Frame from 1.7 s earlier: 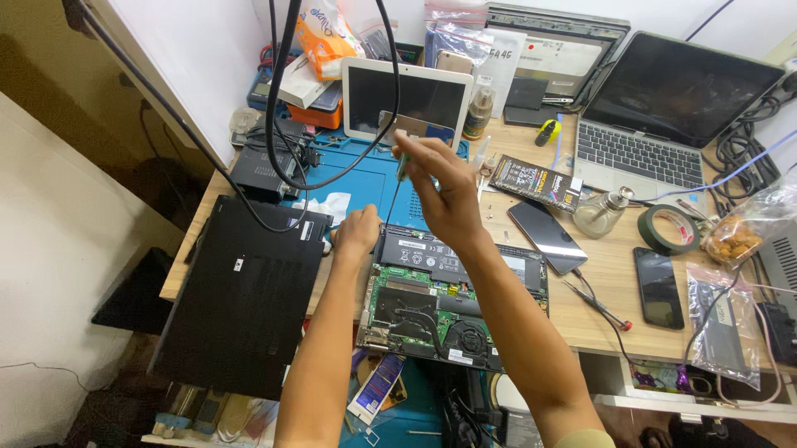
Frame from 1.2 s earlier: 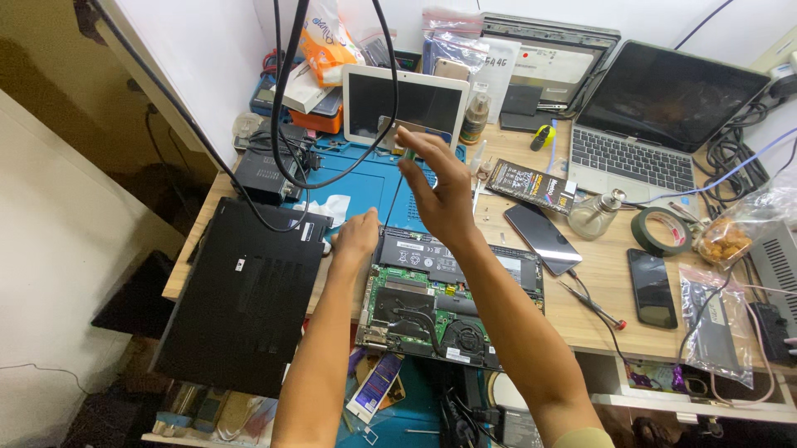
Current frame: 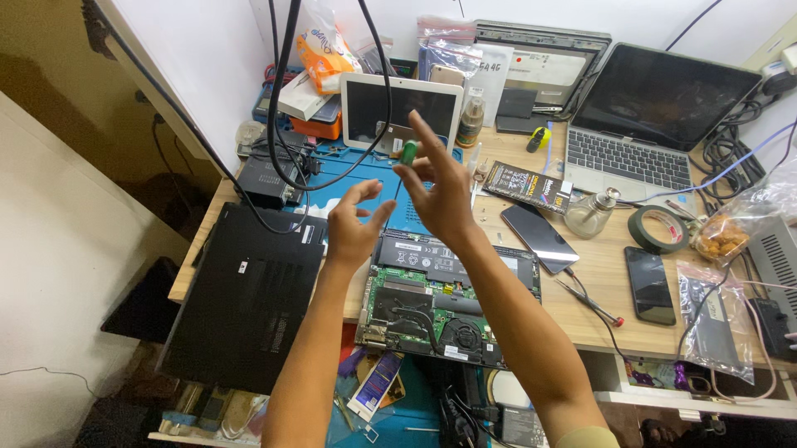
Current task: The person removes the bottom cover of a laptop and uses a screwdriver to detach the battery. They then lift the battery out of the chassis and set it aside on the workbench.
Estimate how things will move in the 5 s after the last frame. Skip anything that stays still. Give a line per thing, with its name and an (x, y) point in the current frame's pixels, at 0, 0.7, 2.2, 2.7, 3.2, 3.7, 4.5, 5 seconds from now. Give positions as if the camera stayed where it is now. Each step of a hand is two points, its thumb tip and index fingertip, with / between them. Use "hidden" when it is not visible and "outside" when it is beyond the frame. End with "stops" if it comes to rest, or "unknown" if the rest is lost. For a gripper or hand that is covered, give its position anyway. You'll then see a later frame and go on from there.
long green-handled screwdriver: (402, 174) (670, 209) (627, 226) (623, 221) (611, 222) (612, 223) (606, 221) (603, 221)
left hand: (396, 202)/(380, 186) (465, 235)/(470, 235) (537, 272)/(516, 248) (534, 272)/(514, 250) (555, 267)/(520, 251) (554, 263)/(516, 259) (549, 263)/(512, 259) (548, 265)/(513, 260)
right hand: (402, 168)/(420, 115) (730, 192)/outside (638, 217)/(670, 192) (633, 214)/(664, 189) (610, 212)/(624, 185) (611, 208)/(626, 186) (607, 206)/(610, 188) (603, 205)/(611, 179)

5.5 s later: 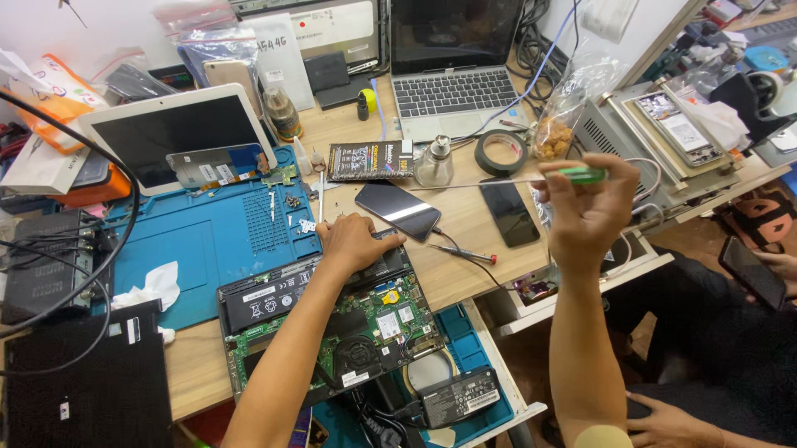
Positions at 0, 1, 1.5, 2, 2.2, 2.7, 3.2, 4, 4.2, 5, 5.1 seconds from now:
laptop with exposed motherboard and battery: (334, 319) (331, 319) (316, 315) (314, 297) (298, 279) (267, 276) (291, 267) (294, 273) (287, 288) (280, 307) (283, 309)
long green-handled screwdriver: (511, 180) (489, 226) (477, 302) (441, 234) (434, 171) (412, 148) (407, 116) (88, 397) (87, 420) outside outside
left hand: (404, 238)/(372, 247) (397, 231)/(369, 240) (358, 206)/(327, 227) (296, 190)/(271, 215) (216, 183)/(208, 216) (117, 233)/(129, 260) (173, 278)/(175, 298) (157, 291)/(212, 303) (146, 305)/(181, 282) (152, 317)/(124, 321) (175, 354)/(177, 351)
right hand: (552, 174)/(575, 156) (523, 251)/(503, 227) (480, 292)/(467, 287) (426, 273)/(423, 247) (416, 235)/(408, 203) (383, 188)/(376, 144) (383, 163)/(376, 120) (211, 325)/(163, 315) (198, 344)/(159, 323) (189, 404)/(216, 362) (190, 404)/(216, 356)

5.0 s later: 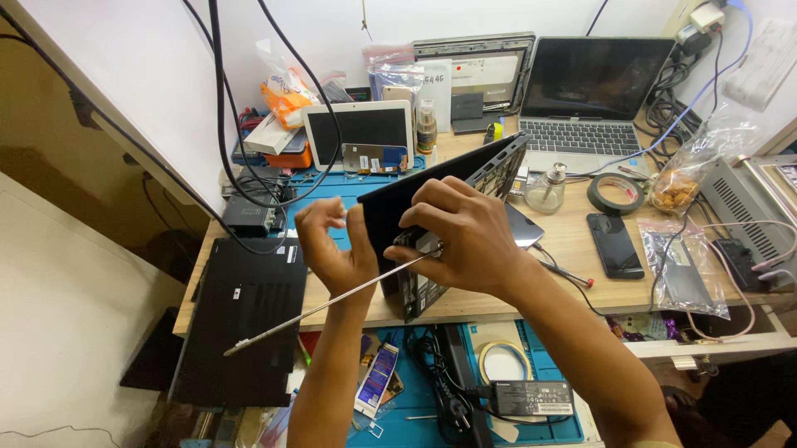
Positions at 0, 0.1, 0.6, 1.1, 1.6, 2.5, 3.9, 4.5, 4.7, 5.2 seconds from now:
laptop with exposed motherboard and battery: (442, 218) (445, 218) (460, 228) (487, 229) (479, 232) (471, 235) (464, 223) (477, 221) (481, 220) (491, 225)
long green-handled screwdriver: (355, 291) (357, 294) (549, 220) (520, 339) (509, 324) (512, 315) (532, 342) (540, 352) (539, 354) (539, 364)
left hand: (360, 209)/(347, 206) (369, 233)/(371, 231) (410, 240)/(438, 204) (381, 187)/(462, 190) (373, 170)/(469, 196) (407, 181)/(475, 202) (370, 194)/(483, 198) (353, 196)/(472, 205) (352, 198)/(472, 202) (363, 204)/(473, 208)
right hand: (385, 249)/(405, 231) (387, 248)/(405, 228) (531, 258)/(532, 233) (580, 395)/(570, 380) (563, 380)/(552, 362) (582, 381)/(560, 349) outside/(636, 430) outside/(703, 446) outside outside

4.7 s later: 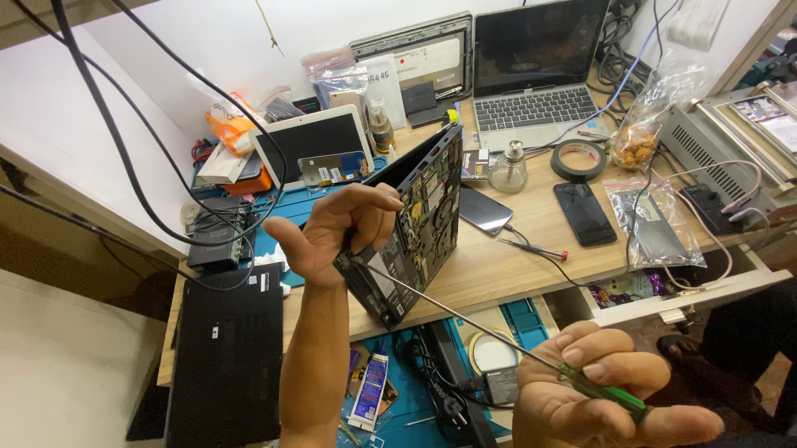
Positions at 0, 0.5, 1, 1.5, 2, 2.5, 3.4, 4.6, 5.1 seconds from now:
laptop with exposed motherboard and battery: (408, 224) (425, 229) (419, 228) (400, 225) (401, 228) (411, 276) (401, 289) (403, 294) (406, 296)
long green-handled screwdriver: (508, 342) (507, 354) (628, 321) (506, 159) (480, 133) (499, 172) (516, 257) (514, 263) (508, 251)
left hand: (266, 227)/(396, 206) (277, 232)/(398, 213) (370, 249)/(388, 220) (395, 296)/(375, 277) (380, 304)/(379, 302) (356, 298)/(359, 304) (355, 283)/(358, 294) (353, 280)/(361, 295) (357, 277)/(365, 294)
right hand: (619, 435)/(709, 430) (597, 438)/(668, 434) (765, 342)/(774, 295) (482, 151)/(477, 128) (450, 154)/(432, 129) (467, 178)/(460, 167) (463, 214)/(462, 207) (463, 230)/(460, 221) (462, 233)/(460, 223)

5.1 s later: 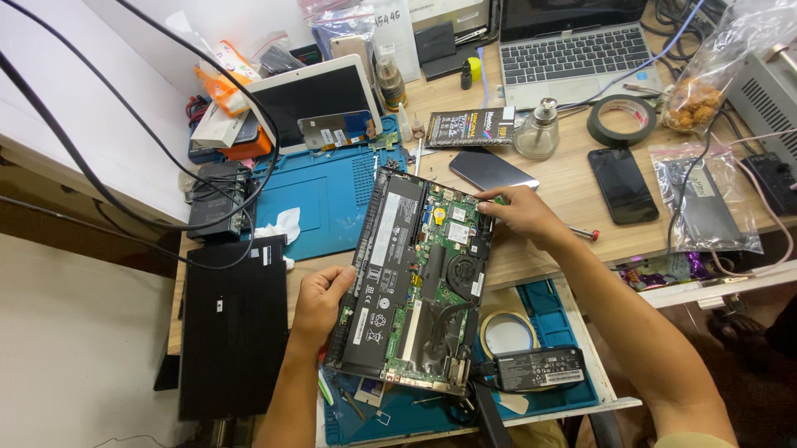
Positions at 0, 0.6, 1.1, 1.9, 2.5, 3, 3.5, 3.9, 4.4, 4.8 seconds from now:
laptop with exposed motherboard and battery: (413, 281) (401, 256) (404, 248) (410, 249) (405, 258) stops
long green-handled screwdriver: (529, 228) (538, 228) (547, 260) (575, 289) (581, 292) (575, 115) (483, 107) (487, 112) (486, 115) (480, 120)
left hand: (359, 263)/(367, 282) (346, 225)/(344, 246) (359, 205)/(351, 215) (375, 192)/(372, 204) (382, 199)/(382, 205) (381, 197)/(381, 202) (425, 182)/(436, 164) (445, 188)/(476, 161) (445, 188)/(475, 166) (444, 189)/(473, 169)
right hand: (479, 207)/(477, 194) (494, 217)/(492, 207) (499, 250)/(502, 245) (499, 269)/(510, 260) (498, 267)/(508, 254) (569, 75)/(576, 22) (492, 83)/(504, 50) (484, 92)/(493, 62) (484, 96)/(493, 66) (477, 98)/(485, 61)

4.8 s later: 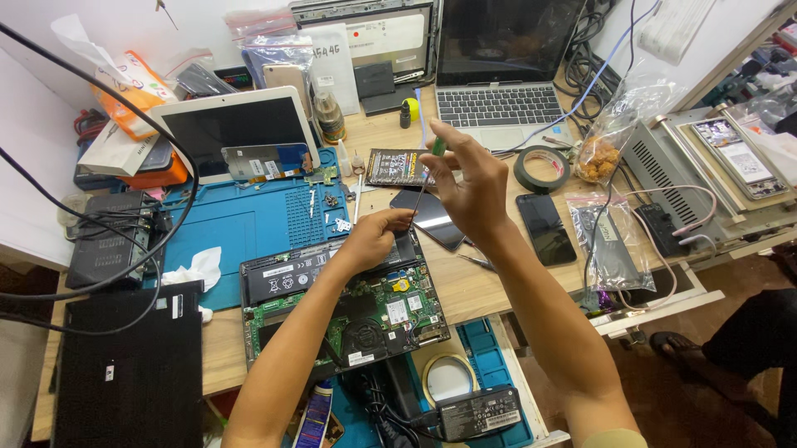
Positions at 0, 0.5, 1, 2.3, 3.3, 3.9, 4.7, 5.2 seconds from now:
long green-handled screwdriver: (427, 177) (423, 179) (420, 187) (430, 189) (435, 190) (439, 194) (438, 196) (433, 197)
left hand: (385, 232)/(415, 212) (387, 232)/(415, 213) (406, 214)/(414, 197) (414, 220)/(420, 217) (398, 227)/(401, 220) (406, 224)/(404, 224) (394, 226)/(414, 223) (393, 226)/(414, 223)
right hand: (424, 155)/(433, 121) (421, 161)/(423, 128) (421, 163)/(415, 138) (436, 174)/(443, 133) (440, 169)/(452, 130) (447, 177)/(461, 143) (444, 179)/(457, 143) (436, 179)/(446, 142)

